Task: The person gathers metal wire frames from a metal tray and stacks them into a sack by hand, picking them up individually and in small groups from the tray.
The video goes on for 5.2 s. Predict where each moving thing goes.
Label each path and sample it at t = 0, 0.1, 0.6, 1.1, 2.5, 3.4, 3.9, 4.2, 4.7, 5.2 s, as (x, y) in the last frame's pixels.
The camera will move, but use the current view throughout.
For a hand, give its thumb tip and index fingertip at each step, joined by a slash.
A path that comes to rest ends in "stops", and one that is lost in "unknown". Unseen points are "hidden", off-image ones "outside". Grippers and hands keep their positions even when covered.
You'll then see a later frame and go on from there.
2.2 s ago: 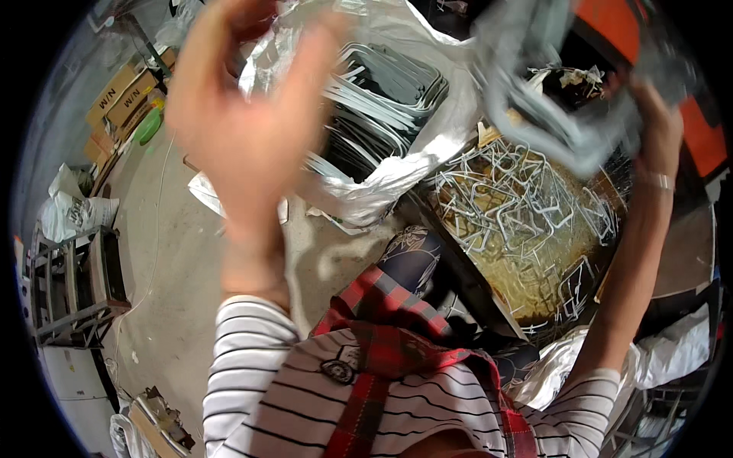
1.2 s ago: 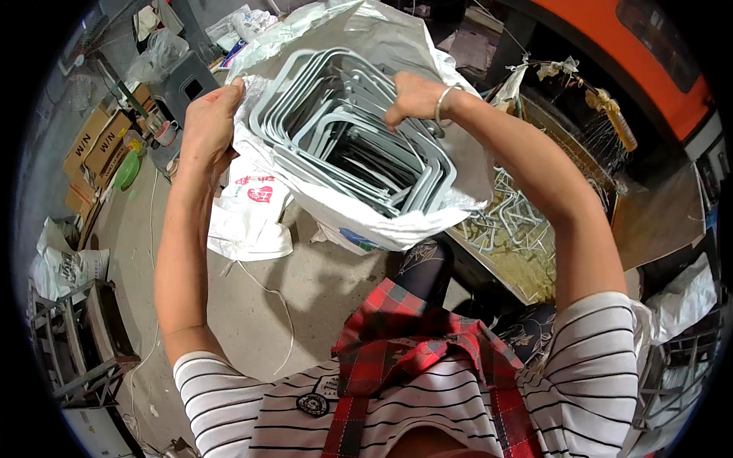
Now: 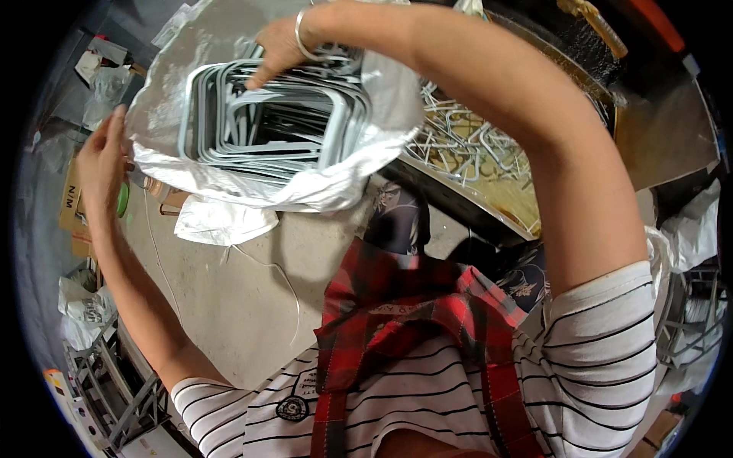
bundle of gray wire frames: hidden hidden hidden hidden (464, 93) (417, 68) (416, 66) (420, 67) (462, 97) (488, 126)
left hand: (116, 114)/(110, 117) (95, 137)/(87, 135) (460, 89)/(457, 93) (457, 88)/(456, 88) (467, 84)/(461, 86) (436, 62)/(422, 59) (428, 64)/(412, 61) (434, 67)/(419, 65) (469, 88)/(460, 86) (494, 91)/(489, 89)
right hand: (248, 94)/(270, 52) (249, 52)/(258, 26) (497, 129)/(499, 128) (466, 120)/(464, 111) (505, 152)/(515, 155) (466, 115)/(467, 115) (466, 154)/(467, 152) (490, 161)/(489, 158) (540, 133)/(536, 130) (518, 119)/(534, 114)

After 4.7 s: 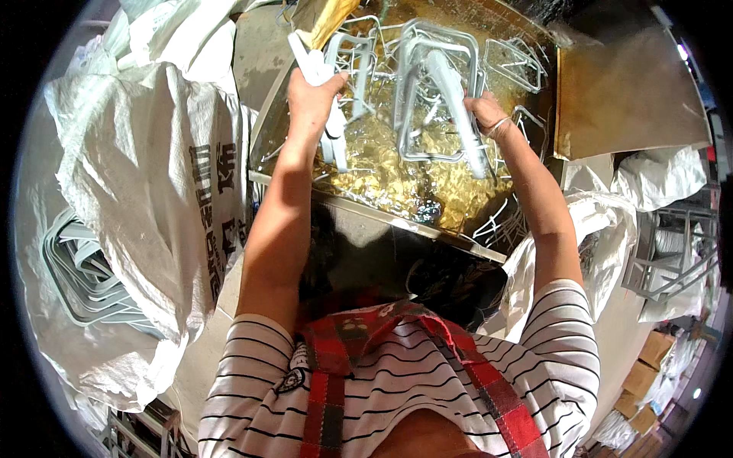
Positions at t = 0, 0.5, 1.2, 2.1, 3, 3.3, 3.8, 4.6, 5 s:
bundle of gray wire frames: (333, 92) (379, 118) (385, 72) (421, 107) (345, 77) (328, 73) (333, 70) (389, 101) (374, 116)
left hand: (341, 77)/(329, 77) (375, 75)/(371, 71) (334, 61)/(356, 78) (416, 106)/(414, 94) (300, 58)/(308, 61) (310, 57)/(316, 59) (286, 61)/(297, 63) (375, 77)/(385, 89) (378, 81)/(382, 83)
right hand: (457, 107)/(451, 103) (423, 97)/(447, 82) (438, 114)/(434, 115) (460, 90)/(450, 68) (428, 141)/(438, 121) (406, 156)/(410, 150) (382, 155)/(381, 145) (436, 107)/(432, 98) (423, 171)/(416, 140)

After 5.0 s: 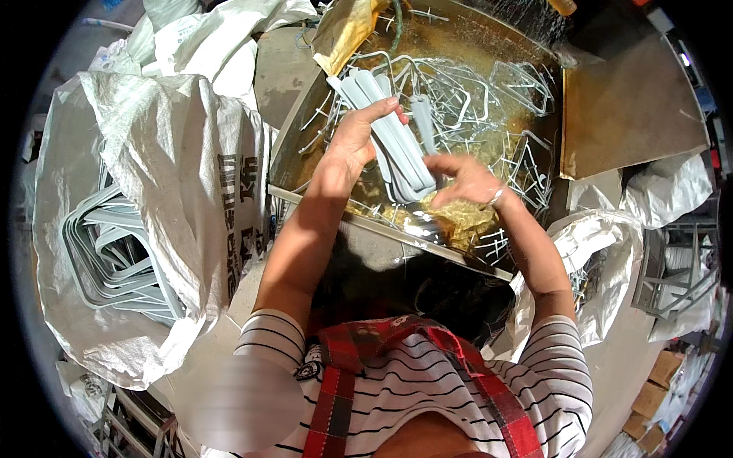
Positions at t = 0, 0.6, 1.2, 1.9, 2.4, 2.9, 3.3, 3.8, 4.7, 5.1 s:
white woven sack with black print: (151, 223) (151, 223) (151, 223) (144, 211) (153, 192) (150, 201) (150, 224) stops
bundle of gray wire frames: (387, 135) (443, 127) hidden hidden (93, 190) (116, 159) (86, 219) hidden hidden hidden
left hand: (391, 102)/(394, 104) (408, 136)/(398, 109) unknown
right hand: (432, 187)/(426, 158) (471, 140)/(470, 139) unknown

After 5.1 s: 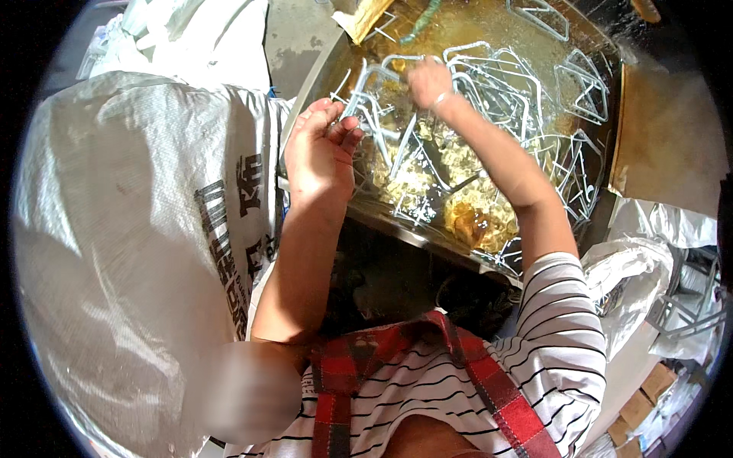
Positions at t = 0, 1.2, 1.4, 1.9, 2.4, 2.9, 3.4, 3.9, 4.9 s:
large bundle of gray wire frames: hidden (403, 111) (408, 113) (352, 95) (447, 139) (377, 98) (352, 98) (383, 119) (411, 94)
left hand: (328, 107)/(329, 104) (371, 82)/(376, 102) (365, 88)/(376, 109) (343, 66)/(356, 82) (494, 152)/(494, 118) (444, 115)/(434, 104) (375, 79)/(387, 80) (398, 104)/(398, 95) (369, 64)/(371, 77)
right hand: (416, 88)/(415, 82) (489, 79)/(503, 56) (458, 149)/(478, 118) (598, 173)/(596, 167) (521, 89)/(512, 76) (460, 79)/(444, 68) (488, 111)/(496, 97) (502, 100)/(510, 96) (480, 138)/(490, 113)

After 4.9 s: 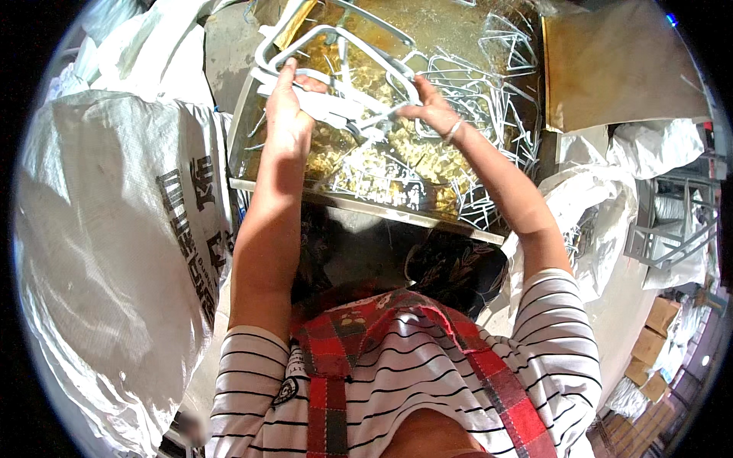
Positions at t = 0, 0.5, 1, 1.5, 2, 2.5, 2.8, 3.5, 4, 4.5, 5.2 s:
large bundle of gray wire frames: (332, 80) (296, 75) (301, 91) (327, 82) (379, 87) (350, 71) (272, 63) (294, 85) (322, 104) (312, 87) (279, 83)
left hand: (291, 61)/(294, 71) (333, 67)/(329, 69) (305, 70)/(305, 68) (358, 84)/(354, 71) (392, 89)/(384, 77) (317, 60)/(319, 64) (255, 56)/(260, 56) (299, 68)/(300, 67) (327, 83)/(328, 84) (312, 63)/(311, 63) (310, 72)/(301, 73)
right hand: (403, 105)/(410, 84) (459, 74)/(457, 66) (409, 99)/(427, 95) (445, 87)/(453, 84) (435, 67)/(429, 29) (404, 109)/(405, 107) (517, 100)/(516, 101) (442, 96)/(443, 85) (408, 88)/(417, 88) (433, 123)/(437, 120) (398, 36)/(407, 26)

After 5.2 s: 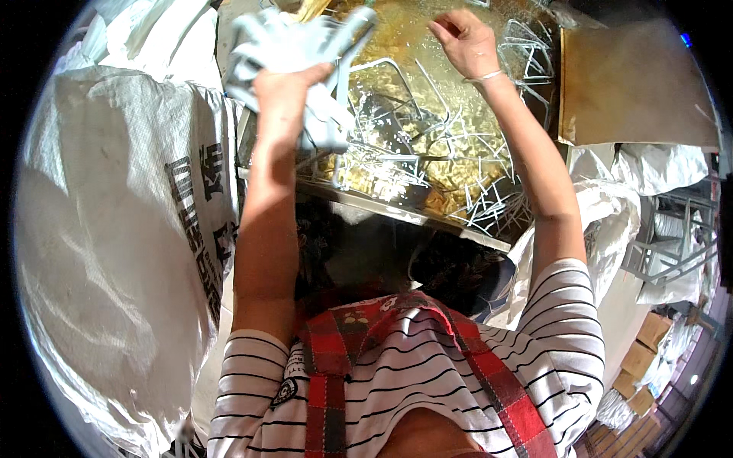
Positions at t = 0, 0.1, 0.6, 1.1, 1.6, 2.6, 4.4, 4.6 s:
large bundle of gray wire frames: (298, 74) (282, 79) (279, 80) (352, 73) (340, 71) (318, 63) (334, 52) (320, 48)
left hand: (331, 66)/(321, 66) (292, 63)/(290, 63) (292, 66)/(283, 63) (352, 63)/(357, 62) (331, 55)/(327, 50) (334, 54)/(327, 47) (295, 54)/(301, 40) (292, 50)/(295, 50)
right hand: (422, 36)/(431, 28) (424, 54)/(435, 49) (428, 61)/(430, 56) (459, 24)/(449, 32) (460, 69)/(456, 68) (561, 106)/(562, 131) (374, 76)/(362, 81) (418, 137)/(423, 133)

